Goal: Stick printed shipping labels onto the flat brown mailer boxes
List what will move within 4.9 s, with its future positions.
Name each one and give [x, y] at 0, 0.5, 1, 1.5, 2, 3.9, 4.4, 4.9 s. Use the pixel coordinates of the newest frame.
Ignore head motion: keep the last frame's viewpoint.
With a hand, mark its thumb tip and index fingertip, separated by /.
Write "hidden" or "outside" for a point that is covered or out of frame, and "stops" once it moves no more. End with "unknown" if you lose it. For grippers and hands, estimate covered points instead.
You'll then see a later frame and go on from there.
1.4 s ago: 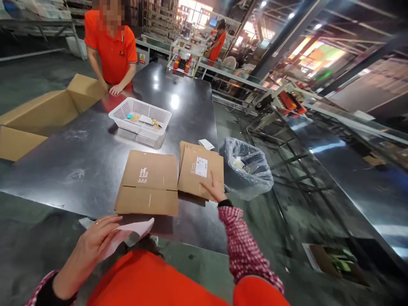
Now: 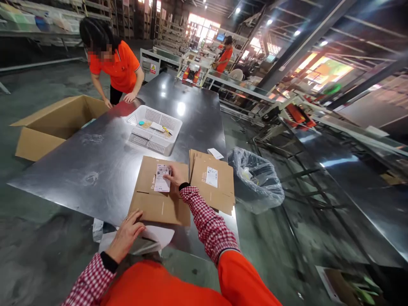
label backing strip: [155, 235] [141, 240] [148, 240] [154, 235] [138, 238] [151, 221] [152, 217] [133, 222]
flat brown mailer box: [161, 191] [161, 191] [173, 196] [217, 187] [217, 187] [217, 187] hidden hidden
flat brown mailer box: hidden hidden [161, 188] [161, 188] [161, 188] [161, 188] [192, 186] [224, 183]
printed shipping label: [163, 178] [160, 179] [172, 183] [216, 180] [216, 180] [216, 180] hidden hidden
printed shipping label: hidden hidden hidden hidden [144, 228] [162, 177] [190, 176] [222, 175]
left hand: [142, 227]/[143, 228] [142, 226]/[143, 228] [146, 230]/[146, 229] [148, 225]/[150, 220] [144, 238]/[141, 220] [138, 218]/[138, 219] [140, 216]/[145, 216] [132, 228]/[125, 209]
right hand: [165, 176]/[166, 168] [158, 176]/[161, 167] [196, 194]/[195, 189] [189, 227]/[178, 200] [146, 237]/[143, 230] [183, 197]/[185, 191] unknown

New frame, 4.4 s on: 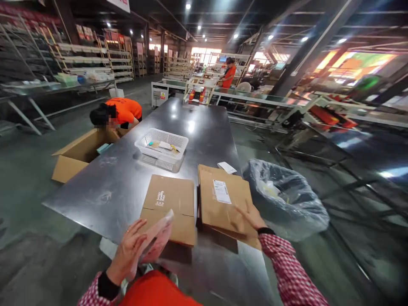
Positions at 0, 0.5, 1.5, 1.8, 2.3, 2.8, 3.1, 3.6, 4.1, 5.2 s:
label backing strip: [155, 239] [134, 244] [157, 255] [155, 258] [147, 249] [153, 245] [150, 255] [130, 256] [136, 248] [148, 252]
flat brown mailer box: [201, 206] [238, 203] [238, 203] [238, 203] [238, 203] hidden hidden hidden hidden hidden
flat brown mailer box: [168, 208] [168, 208] [168, 208] [168, 208] [167, 209] [208, 208] [235, 206] stops
printed shipping label: [199, 195] [234, 193] [234, 193] [234, 193] [234, 193] hidden hidden hidden hidden hidden
printed shipping label: hidden [148, 233] [171, 197] [170, 199] [171, 199] [207, 198] [232, 198] stops
printed shipping label: hidden hidden hidden hidden hidden hidden hidden [140, 249] [142, 241] [167, 197]
left hand: [142, 237]/[148, 238] [134, 251]/[128, 229] [147, 243]/[153, 242] [148, 243]/[152, 244] [139, 239]/[143, 240] [148, 240]/[154, 235] [139, 249]/[148, 243] [134, 267]/[133, 242] [135, 245]/[137, 237] [145, 238]/[147, 246]

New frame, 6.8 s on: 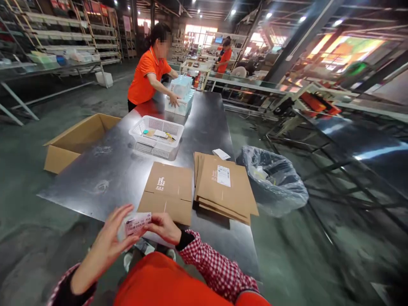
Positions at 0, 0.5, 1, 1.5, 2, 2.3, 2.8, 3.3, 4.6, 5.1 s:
label backing strip: [133, 228] [138, 221] [153, 227] [157, 226] [152, 223] [168, 223] [151, 231] [123, 233] [153, 228] [153, 229]
flat brown mailer box: [167, 193] [167, 193] [167, 193] [167, 193] [164, 194] [214, 186] [229, 190] stops
printed shipping label: [138, 224] [142, 221] [159, 198] [169, 184] [168, 182] [211, 173] [223, 180] stops
printed shipping label: hidden hidden hidden hidden hidden hidden hidden [137, 229] [169, 185] [168, 187]
left hand: [130, 225]/[126, 205] [141, 218]/[138, 208] [142, 222]/[144, 224] [147, 220]/[146, 226] [142, 213]/[145, 214] [158, 212]/[162, 213] [145, 215]/[146, 216] [129, 230]/[126, 211] [149, 216]/[149, 221] [145, 212]/[146, 216]
right hand: [144, 228]/[139, 225] [144, 219]/[143, 222] unknown

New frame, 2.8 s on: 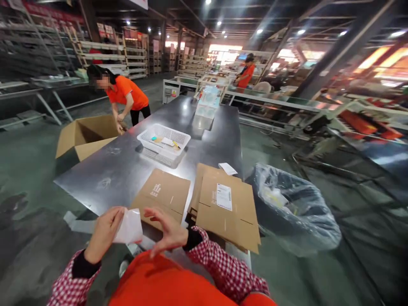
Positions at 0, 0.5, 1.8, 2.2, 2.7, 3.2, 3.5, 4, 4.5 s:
label backing strip: [128, 227] [103, 223] [139, 229] [139, 230] [142, 221] [127, 213] [122, 212] [127, 214] [136, 230]
flat brown mailer box: [162, 196] [162, 196] [162, 196] [160, 199] [189, 201] [222, 203] [245, 212] stops
printed shipping label: hidden [119, 224] [165, 191] [165, 192] [190, 194] [223, 195] [243, 200] stops
printed shipping label: hidden hidden hidden hidden hidden hidden [123, 202] [125, 193] [160, 180]
left hand: [125, 209]/[128, 212] [108, 221]/[112, 203] [137, 216]/[137, 221] [135, 212]/[136, 216] [135, 202]/[135, 207] [120, 197]/[122, 203] [115, 202]/[118, 205] [133, 201]/[133, 205] [134, 217]/[135, 221]
right hand: [148, 258]/[141, 210] [122, 223]/[120, 219] [162, 188]/[172, 176] [177, 189]/[189, 187] unknown

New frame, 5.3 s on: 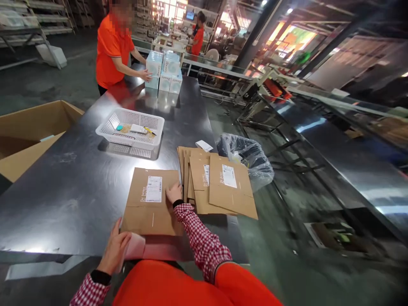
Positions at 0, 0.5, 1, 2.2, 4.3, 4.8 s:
label backing strip: [133, 247] [141, 249] [120, 267] [106, 275] [137, 235] [127, 243]
flat brown mailer box: [153, 201] [179, 197] [228, 212] [228, 212] [228, 212] hidden
flat brown mailer box: hidden [142, 206] [142, 206] [142, 206] [153, 200] [211, 177]
printed shipping label: [154, 189] [176, 179] [221, 177] [221, 177] [221, 177] hidden
printed shipping label: hidden hidden hidden [124, 254] [155, 188] [209, 168]
left hand: [130, 233]/[131, 236] [137, 235]/[140, 238] [113, 260]/[125, 258] [106, 278]/[106, 267] [131, 228]/[130, 227] [116, 243]/[123, 235]
right hand: [169, 187]/[178, 180] [198, 183]/[200, 172] [152, 265]/[137, 237] [120, 269]/[121, 257] [169, 198]/[175, 190] [221, 177]/[223, 169]

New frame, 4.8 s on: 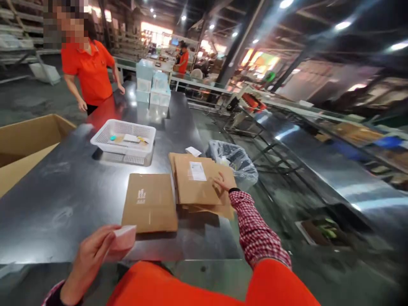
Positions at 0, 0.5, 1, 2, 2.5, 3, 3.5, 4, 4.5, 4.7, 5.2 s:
label backing strip: [122, 241] [98, 240] [118, 249] [132, 253] [129, 247] [128, 240] [93, 247] [115, 249] [126, 243] [136, 248] [133, 254]
flat brown mailer box: [150, 202] [150, 202] [150, 202] [150, 202] [147, 205] [194, 184] [213, 185] stops
printed shipping label: hidden [115, 256] [120, 242] [149, 194] [148, 195] [191, 173] [209, 176] stops
printed shipping label: hidden hidden hidden hidden hidden hidden [118, 241] [122, 237] [137, 219] [149, 192] [148, 194]
left hand: [113, 239]/[119, 234] [85, 238]/[80, 220] [118, 241]/[114, 232] [130, 240]/[131, 246] [125, 230]/[126, 234] [121, 233]/[126, 234] [90, 225]/[87, 214] [118, 236]/[118, 231] [123, 237]/[125, 238] [124, 243]/[126, 247] [130, 239]/[132, 245]
right hand: [207, 176]/[209, 170] [115, 246]/[112, 242] [123, 246]/[122, 237] [146, 195]/[150, 180] [162, 192]/[169, 186] [206, 171]/[208, 162] [118, 244]/[113, 243] [124, 242]/[121, 236] [148, 202]/[147, 207] [151, 187]/[153, 183] [139, 196]/[143, 184]

